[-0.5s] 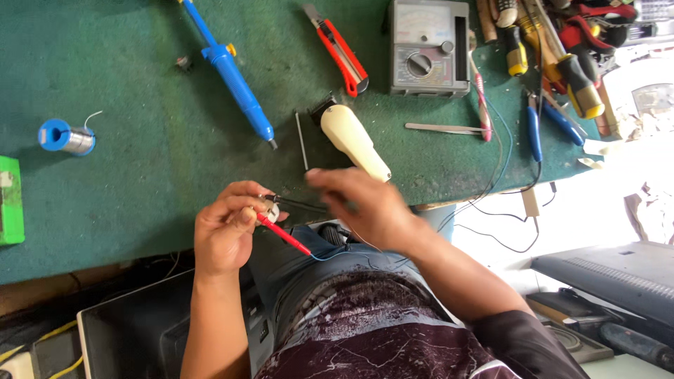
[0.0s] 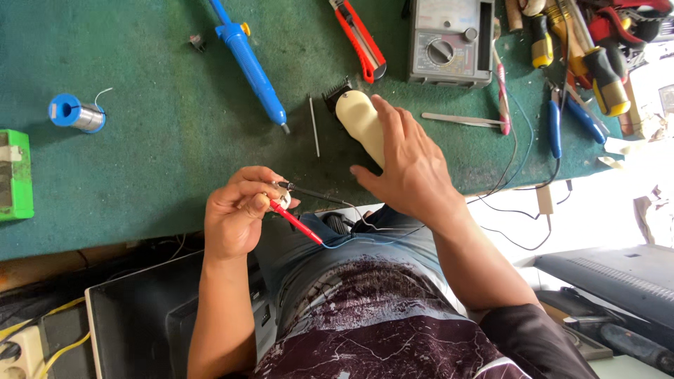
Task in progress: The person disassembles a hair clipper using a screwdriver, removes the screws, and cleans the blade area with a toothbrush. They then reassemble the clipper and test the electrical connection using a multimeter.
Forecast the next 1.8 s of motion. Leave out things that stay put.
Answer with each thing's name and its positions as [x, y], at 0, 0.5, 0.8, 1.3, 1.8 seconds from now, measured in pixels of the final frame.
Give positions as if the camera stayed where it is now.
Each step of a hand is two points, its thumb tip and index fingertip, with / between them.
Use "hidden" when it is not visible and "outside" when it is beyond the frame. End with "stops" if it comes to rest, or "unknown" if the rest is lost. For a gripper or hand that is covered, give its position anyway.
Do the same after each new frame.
right hand: [357, 171]/[377, 98] [368, 166]/[380, 112] [368, 168]/[381, 113] [372, 170]/[383, 108] [380, 168]/[386, 107]

